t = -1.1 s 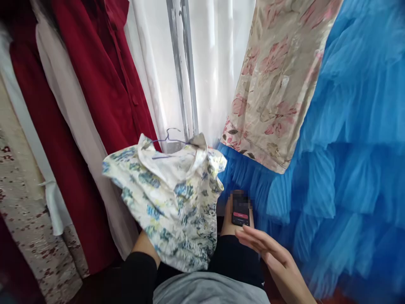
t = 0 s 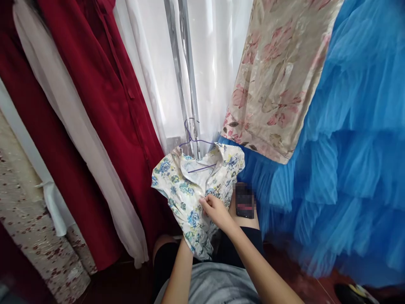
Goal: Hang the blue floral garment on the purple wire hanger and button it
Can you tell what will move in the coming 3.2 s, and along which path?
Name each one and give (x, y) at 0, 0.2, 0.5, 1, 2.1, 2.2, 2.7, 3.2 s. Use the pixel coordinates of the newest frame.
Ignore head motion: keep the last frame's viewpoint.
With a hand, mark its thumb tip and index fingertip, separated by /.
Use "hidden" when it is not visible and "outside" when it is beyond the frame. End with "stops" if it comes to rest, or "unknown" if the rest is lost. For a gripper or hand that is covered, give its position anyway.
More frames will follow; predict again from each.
white garment with blue floral print: (196, 193) (193, 195) (194, 193) (196, 200) (196, 199) (197, 199) (193, 188) (209, 193)
right hand: (200, 200)/(205, 208) (203, 196)/(206, 201) (205, 200)/(207, 207) (208, 206)/(211, 213) (195, 155)/(198, 159) (195, 155)/(198, 160) (199, 175)/(202, 179) (206, 190)/(208, 194)

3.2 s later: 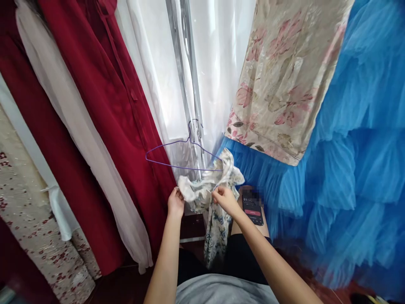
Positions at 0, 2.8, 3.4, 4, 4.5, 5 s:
white garment with blue floral print: (214, 196) (203, 192) (193, 205) (170, 213) (203, 190) (208, 196)
purple wire hanger: (188, 152) (193, 143) (165, 151) (183, 166) (204, 134) (204, 153)
right hand: (211, 193)/(213, 197) (237, 151)/(230, 158) (206, 196)/(202, 199) (228, 165)/(228, 171) (241, 143)/(241, 147) (253, 154)/(249, 156)

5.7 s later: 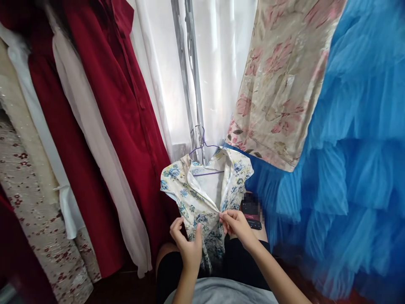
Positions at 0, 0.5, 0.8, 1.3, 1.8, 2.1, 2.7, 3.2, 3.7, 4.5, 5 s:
white garment with blue floral print: (204, 201) (206, 188) (208, 190) (207, 192) (218, 191) (227, 186) (246, 219) (204, 205) (205, 201) (215, 194) (207, 195)
left hand: (200, 222)/(188, 216) (218, 227)/(222, 225) (220, 211)/(221, 211) (192, 149)/(193, 152) (185, 186)/(186, 192) (224, 179)/(226, 179) (228, 216)/(222, 218) (172, 180)/(167, 183) (180, 168)/(180, 167) (184, 156)/(180, 154) (171, 163)/(169, 168)
right hand: (218, 210)/(220, 221) (213, 169)/(212, 175) (212, 155)/(212, 160) (210, 170)/(211, 177) (220, 190)/(225, 198) (218, 197)/(215, 195) (247, 204)/(241, 204) (219, 172)/(217, 165) (217, 173)/(223, 179) (241, 152)/(240, 155) (242, 154)/(236, 161)

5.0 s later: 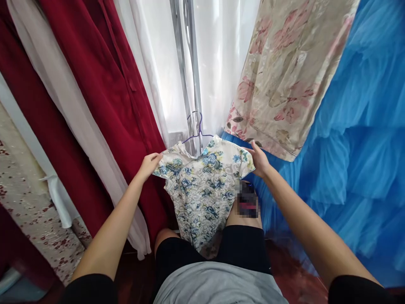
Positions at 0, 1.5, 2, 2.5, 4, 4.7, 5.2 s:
white garment with blue floral print: (204, 186) hidden (196, 188) (197, 185) (197, 180) (211, 213) (220, 191)
purple wire hanger: (201, 138) hidden (192, 144) stops
right hand: (242, 143)/(235, 151) (236, 218)/(226, 227) (205, 196)/(208, 205) (205, 204)/(208, 213) (197, 178)/(200, 182) (202, 191)/(202, 192) (232, 147)/(234, 149)

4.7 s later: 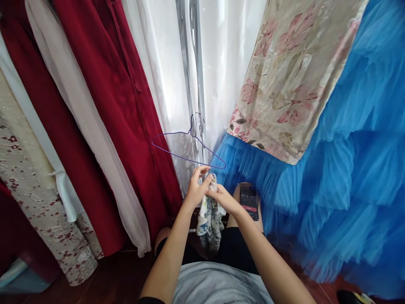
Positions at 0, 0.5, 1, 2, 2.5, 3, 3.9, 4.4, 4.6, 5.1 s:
white garment with blue floral print: (210, 213) (221, 192) (208, 187) (204, 176) (150, 210) (207, 176) (202, 186) (204, 190) (207, 182) (207, 179)
purple wire hanger: (189, 147) (189, 147) (189, 147) (187, 130) (157, 165) (220, 126) (205, 142) stops
left hand: (210, 176)/(211, 171) (199, 198)/(191, 204) (170, 183)/(170, 184) (171, 145)/(170, 147) unknown
right hand: (203, 191)/(202, 192) (234, 149)/(235, 151) (215, 146)/(215, 147) (233, 118)/(229, 126) (206, 168)/(202, 168) (261, 142)/(259, 147) (207, 195)/(210, 203) (216, 196)/(220, 205) (214, 199)/(218, 208) (218, 199)/(219, 208)

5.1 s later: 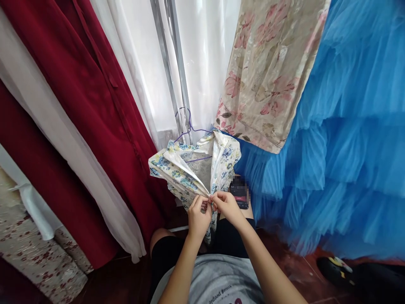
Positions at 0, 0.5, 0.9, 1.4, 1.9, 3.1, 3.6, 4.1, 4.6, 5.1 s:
white garment with blue floral print: (197, 177) (197, 179) (198, 181) (198, 186) (205, 181) (213, 211) (196, 192) (192, 189) (194, 181) (193, 187)
left hand: (210, 203)/(211, 207) (209, 206)/(211, 209) (210, 208)/(212, 210) (194, 143)/(196, 145) (152, 171)/(153, 176) (187, 204)/(181, 205) (153, 179)/(151, 183) (145, 176)/(148, 177) unknown
right hand: (210, 197)/(211, 206) (209, 194)/(209, 200) (194, 140)/(193, 145) (199, 149)/(200, 154) (203, 176)/(205, 181) (220, 201)/(226, 199) (222, 167)/(221, 168) (207, 145)/(206, 146) (214, 139)/(214, 137) (215, 138)/(216, 143)

